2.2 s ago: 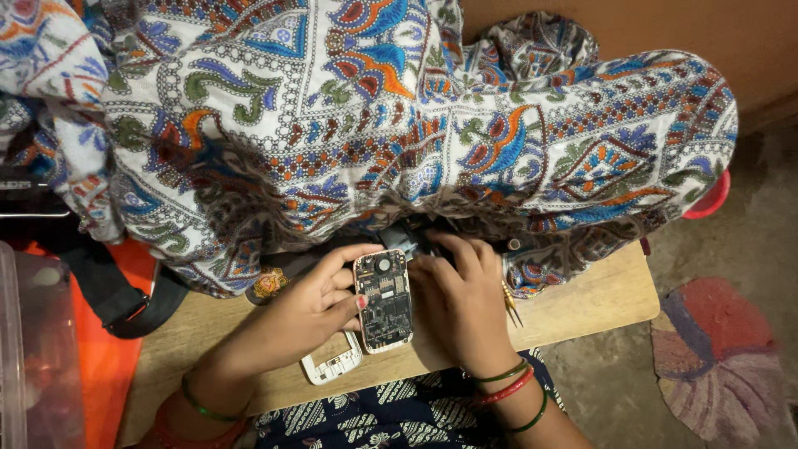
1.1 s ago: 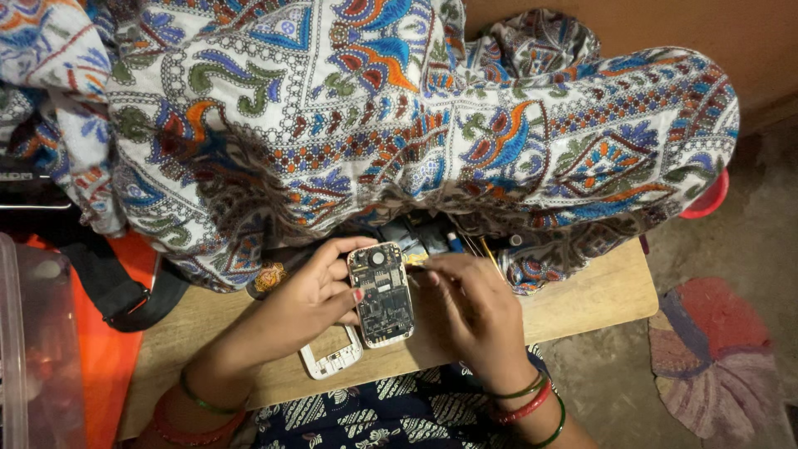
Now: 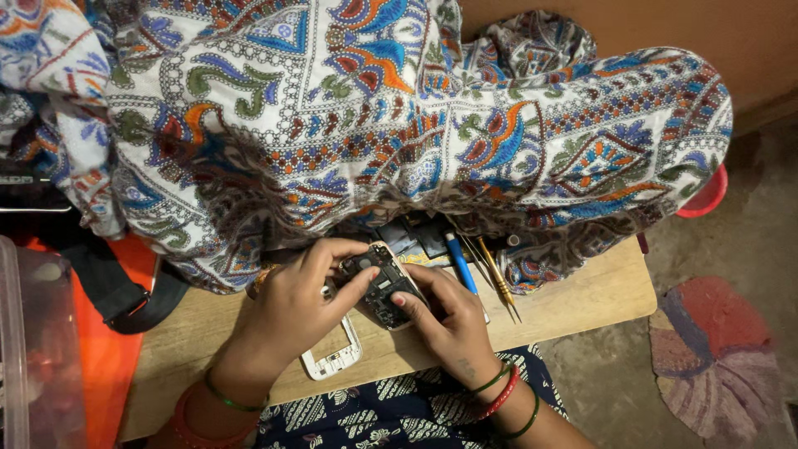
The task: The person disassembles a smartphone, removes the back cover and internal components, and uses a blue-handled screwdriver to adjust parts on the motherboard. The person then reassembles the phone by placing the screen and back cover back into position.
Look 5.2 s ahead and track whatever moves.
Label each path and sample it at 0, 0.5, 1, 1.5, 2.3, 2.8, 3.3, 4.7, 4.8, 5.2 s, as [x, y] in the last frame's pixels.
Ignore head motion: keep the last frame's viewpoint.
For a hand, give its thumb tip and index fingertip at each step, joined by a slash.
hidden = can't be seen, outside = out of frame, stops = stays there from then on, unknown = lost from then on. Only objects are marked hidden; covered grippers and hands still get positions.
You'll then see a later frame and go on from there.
opened smartphone with exposed motherboard: [384, 286] [387, 285] [388, 284] [389, 294] [380, 291] [373, 297] stops
blue-handled tool: [464, 273] [464, 273] [464, 273] [464, 273] [464, 273] [464, 273] [464, 273] [464, 273] [466, 271] [457, 307]
white plastic phone frame: [329, 347] [329, 347] [329, 347] [329, 347] [276, 356] [283, 358] stops
left hand: [370, 277]/[355, 247] [355, 267]/[355, 244] [341, 251]/[349, 232] [344, 259]/[353, 240] [359, 289]/[347, 258] [350, 352]/[367, 254] [356, 332]/[359, 259] stops
right hand: [397, 299]/[403, 270] [400, 295]/[406, 269] [409, 290]/[405, 264] [421, 282]/[411, 272] [398, 280]/[393, 263] [394, 280]/[389, 262] [475, 257]/[475, 244] [478, 292]/[483, 278] [454, 291]/[473, 265] [482, 308]/[447, 299]

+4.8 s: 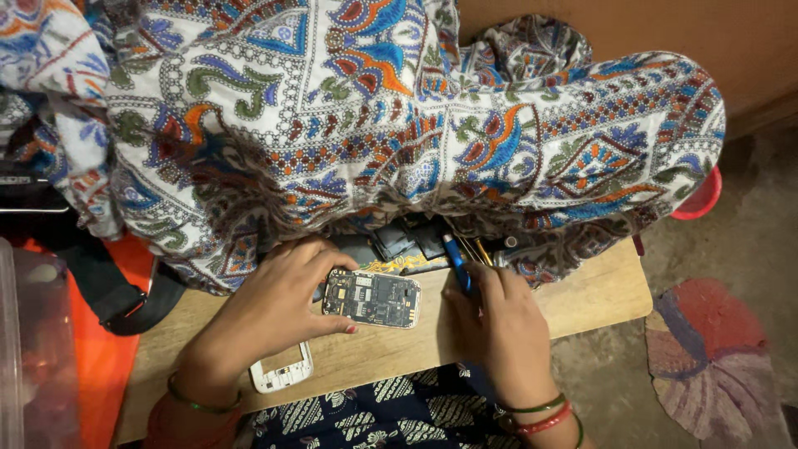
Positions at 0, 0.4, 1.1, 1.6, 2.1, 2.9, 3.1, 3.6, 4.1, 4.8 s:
blue-handled tool: [461, 272] [452, 308] [455, 284] [448, 293] [431, 296] [438, 296] [437, 290] [439, 296] [436, 296] [440, 302]
right hand: [450, 292]/[469, 266] [478, 309]/[443, 301] [460, 291]/[443, 284] [438, 301]/[431, 293] [421, 301]/[421, 291] [430, 302]/[426, 297] [431, 297]/[430, 295] [431, 300]/[429, 298] stops

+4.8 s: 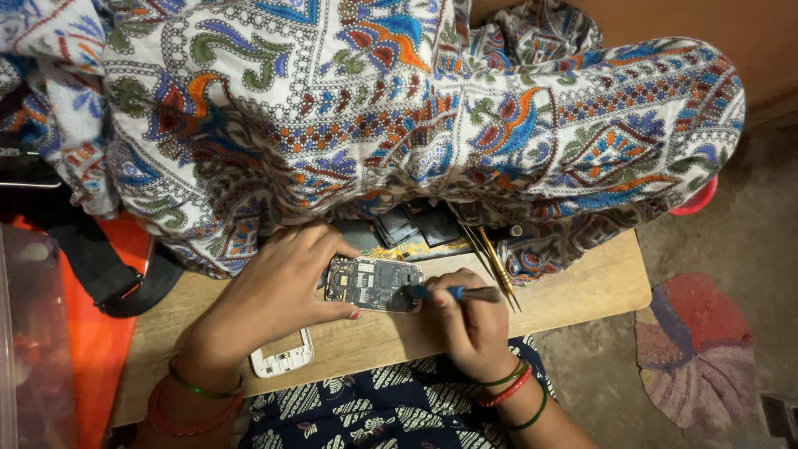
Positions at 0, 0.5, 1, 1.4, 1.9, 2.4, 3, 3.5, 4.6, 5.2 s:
blue-handled tool: [453, 292] [462, 287] [458, 275] [427, 271] [438, 263] [386, 297] [389, 284] [385, 288] [388, 287] [383, 294]
left hand: [356, 320]/[351, 248] [359, 320]/[354, 249] [357, 317]/[352, 245] [356, 319]/[349, 246] [345, 329]/[353, 250] [335, 316]/[353, 253] [338, 322]/[352, 256] [340, 323]/[356, 252] [331, 315]/[355, 248] [319, 307]/[353, 254]
right hand: [441, 292]/[439, 288] [450, 283]/[446, 283] [450, 278]/[444, 269] [405, 286]/[418, 270] [413, 270]/[415, 245] [361, 318]/[373, 291] [359, 296]/[371, 280] [358, 300]/[372, 282] [362, 297]/[372, 283] [358, 309]/[370, 290]

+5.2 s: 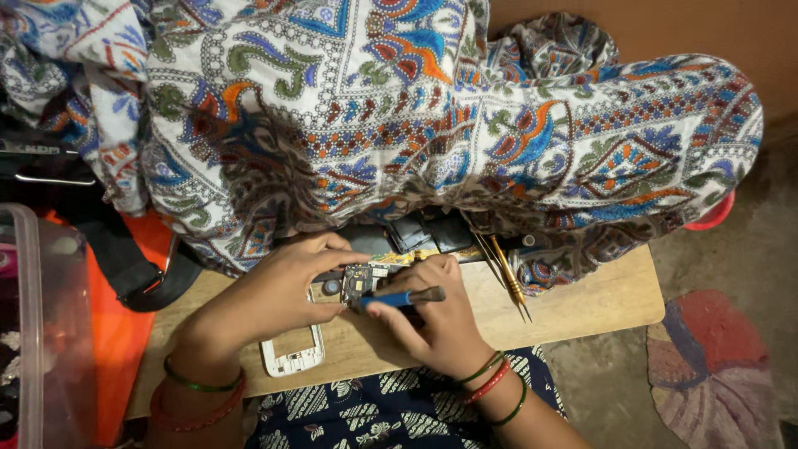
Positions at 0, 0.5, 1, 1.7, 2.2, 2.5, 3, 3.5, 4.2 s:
blue-handled tool: [399, 298] [399, 297] [413, 282] [407, 289] [399, 304] [455, 267] [481, 257] [481, 257] [489, 259]
left hand: [335, 308]/[370, 257] [336, 309]/[369, 259] [334, 309]/[368, 259] [333, 310]/[367, 260] [333, 311]/[369, 261] [333, 313]/[368, 261] [338, 313]/[373, 259] [336, 311]/[374, 256] [367, 324]/[382, 254]
right hand: [374, 312]/[386, 293] [375, 307]/[389, 293] [383, 294]/[398, 288] [379, 299]/[389, 286] [376, 315]/[384, 299] [428, 272]/[429, 269] [468, 255]/[464, 260] [465, 254]/[463, 257] [472, 258]/[489, 274]

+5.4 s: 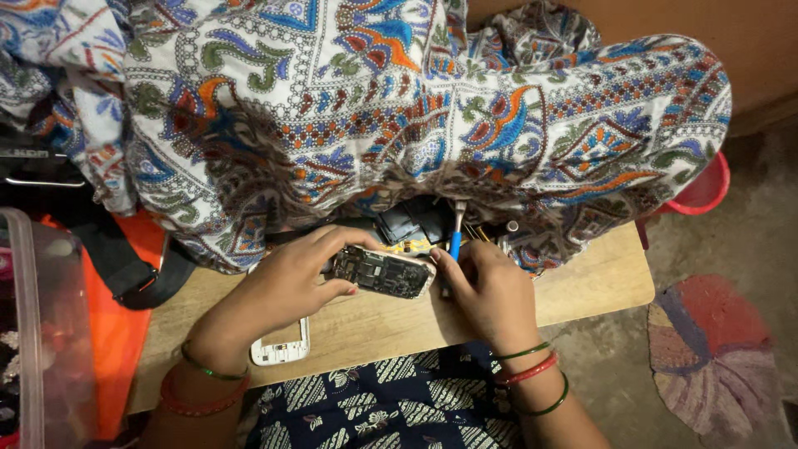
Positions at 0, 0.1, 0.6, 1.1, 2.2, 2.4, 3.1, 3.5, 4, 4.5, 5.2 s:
opened smartphone with exposed motherboard: [384, 272] [382, 276] [382, 271] [390, 285] [461, 238] [465, 248] [483, 250] [488, 239] [496, 234] [438, 238] [449, 250]
blue-handled tool: [455, 247] [450, 248] [433, 239] stops
left hand: [355, 293]/[373, 245] [352, 295]/[376, 250] [353, 288]/[374, 232] [341, 293]/[342, 236] [371, 269]/[349, 283] [391, 282]/[381, 283] [389, 283]/[385, 302] [392, 273]/[397, 277] [392, 259]/[397, 265] [443, 295]/[432, 156] [385, 270]/[466, 177]
right hand: [437, 257]/[464, 272] [439, 255]/[461, 266] [421, 296]/[421, 267] [420, 305]/[409, 296] [504, 294]/[476, 264] [509, 316]/[497, 268] [518, 324]/[509, 279] [522, 319]/[514, 273] [518, 308]/[522, 263] [472, 309]/[482, 259] [489, 319]/[509, 302]

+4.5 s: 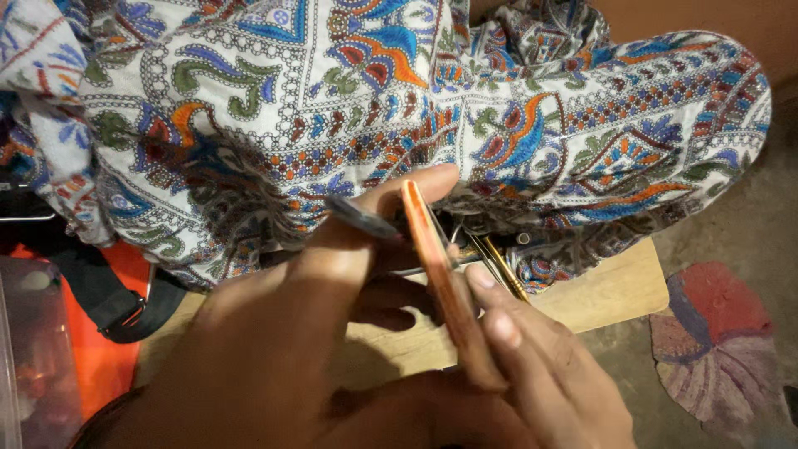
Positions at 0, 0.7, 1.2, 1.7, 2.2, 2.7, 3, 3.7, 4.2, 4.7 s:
opened smartphone with exposed motherboard: [449, 284] [462, 300] [469, 277] [454, 259] [464, 244] [488, 261] [488, 258] [499, 253] [490, 255] [500, 270]
left hand: [462, 377]/[442, 193] [395, 386]/[486, 223] [358, 304]/[491, 194] [423, 261]/[491, 193] [509, 339]/[473, 170] [516, 393]/[486, 162] [510, 364]/[481, 165] [468, 313]/[521, 196] [446, 267]/[525, 195] [442, 239]/[383, 122]
right hand: [486, 357]/[498, 303] [504, 361]/[527, 348] [465, 392]/[530, 364] [478, 413]/[491, 360] [485, 375]/[503, 345] [490, 355]/[506, 321] [491, 334]/[505, 297] [531, 328]/[546, 296] [522, 330]/[544, 295] [573, 353]/[602, 333]

